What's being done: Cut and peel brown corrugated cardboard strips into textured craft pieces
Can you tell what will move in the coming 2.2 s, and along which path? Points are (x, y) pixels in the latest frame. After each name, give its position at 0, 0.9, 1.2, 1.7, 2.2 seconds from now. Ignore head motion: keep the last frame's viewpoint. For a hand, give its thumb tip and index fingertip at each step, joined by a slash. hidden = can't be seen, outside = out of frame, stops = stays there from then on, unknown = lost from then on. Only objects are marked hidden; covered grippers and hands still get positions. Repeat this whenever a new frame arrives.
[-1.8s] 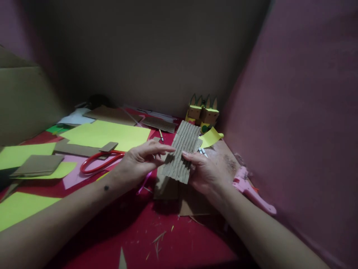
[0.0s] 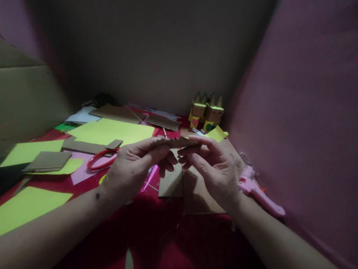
brown corrugated cardboard strip: (173, 143) (183, 148) (185, 146) (195, 148) (188, 165)
slim pink craft knife: (150, 178) (150, 178) (150, 178) (150, 178) (158, 167)
left hand: (171, 148)/(178, 150) (168, 155)/(175, 145) (153, 134)/(155, 131) (152, 173)/(150, 179) (143, 173)/(141, 180)
right hand: (189, 157)/(190, 139) (186, 159)/(185, 149) (188, 153)/(186, 155) (213, 147)/(210, 159) (208, 152)/(207, 161)

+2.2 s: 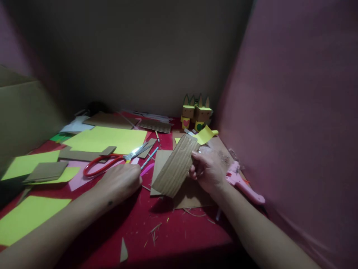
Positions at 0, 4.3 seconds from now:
brown corrugated cardboard strip: (176, 166) (162, 163)
right hand: (193, 152)/(194, 161) (170, 163)/(170, 157)

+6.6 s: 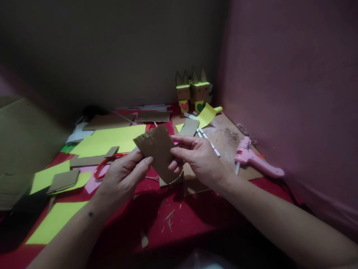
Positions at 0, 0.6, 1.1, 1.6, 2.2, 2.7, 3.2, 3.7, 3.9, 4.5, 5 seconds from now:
brown corrugated cardboard strip: (158, 152) (157, 152) (158, 151) (159, 153) (154, 143) (171, 161) (169, 164) (151, 129) (150, 125) stops
left hand: (153, 159)/(148, 172) (151, 160)/(156, 160) (151, 158)/(161, 156) (152, 161)/(165, 156) (148, 157)/(158, 152) (138, 159)/(146, 144) (165, 176)/(168, 165) (155, 134)/(162, 138) (154, 130)/(159, 137) (157, 131)/(161, 133) (159, 131)/(162, 127)
right hand: (169, 149)/(164, 138) (169, 150)/(163, 136) (167, 149)/(164, 141) (166, 147)/(163, 139) (167, 145)/(166, 138) (189, 164)/(178, 156) (182, 170)/(182, 166) (165, 131)/(174, 136) (164, 125)/(172, 131) (165, 127)/(172, 131) (162, 130)/(173, 130)

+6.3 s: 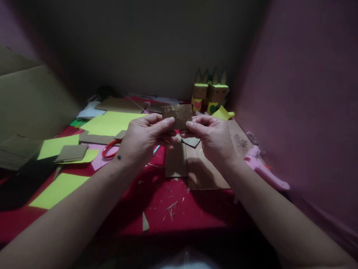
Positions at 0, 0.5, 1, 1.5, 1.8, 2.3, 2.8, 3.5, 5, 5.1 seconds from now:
brown corrugated cardboard strip: (177, 117) (177, 117) (180, 117) (179, 115) (178, 111) (178, 108) (176, 109) (182, 111) (180, 120) (180, 120)
left hand: (177, 120)/(175, 125) (175, 122)/(173, 129) (179, 125)/(175, 131) (177, 125)/(174, 132) (177, 125)/(170, 129) (176, 125)/(164, 126) (173, 125)/(160, 115) (181, 131)/(175, 125) (183, 142)/(178, 148) (182, 142)/(178, 148)
right hand: (184, 121)/(192, 126) (185, 124)/(191, 130) (187, 123)/(193, 128) (186, 125)/(195, 129) (185, 126)/(194, 129) (183, 127)/(194, 130) (183, 125)/(189, 119) (177, 133)/(180, 137) (182, 134)/(184, 141) (181, 134)/(183, 141)

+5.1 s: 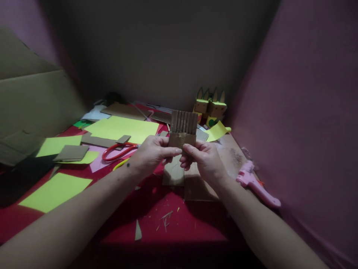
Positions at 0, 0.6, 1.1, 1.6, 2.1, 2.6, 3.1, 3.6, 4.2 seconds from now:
brown corrugated cardboard strip: (183, 132) (185, 133) (189, 131) (189, 132) (182, 137) (179, 145) (179, 146) (179, 142) (180, 140)
left hand: (183, 152)/(179, 157) (181, 155)/(175, 159) (182, 150)/(177, 157) (181, 154)/(177, 157) (182, 155)/(181, 155) (181, 151)/(185, 142) (181, 151)/(184, 142) (180, 148)/(181, 136) (181, 150)/(179, 132)
right hand: (183, 145)/(184, 151) (181, 153)/(182, 153) (183, 151)/(182, 151) (182, 152)/(182, 152) (176, 159)/(176, 160) (183, 150)/(181, 147) (184, 153)/(178, 144) (184, 150)/(187, 136) (185, 152)/(189, 131)

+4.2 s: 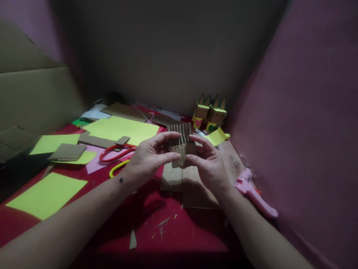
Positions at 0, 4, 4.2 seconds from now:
scissors with red and yellow handles: (125, 154) (139, 158) (137, 159)
left hand: (182, 155)/(180, 136) (133, 157)/(148, 151) (130, 157)/(140, 148)
right hand: (186, 157)/(191, 137) (184, 159)/(183, 156) (185, 156)/(181, 149)

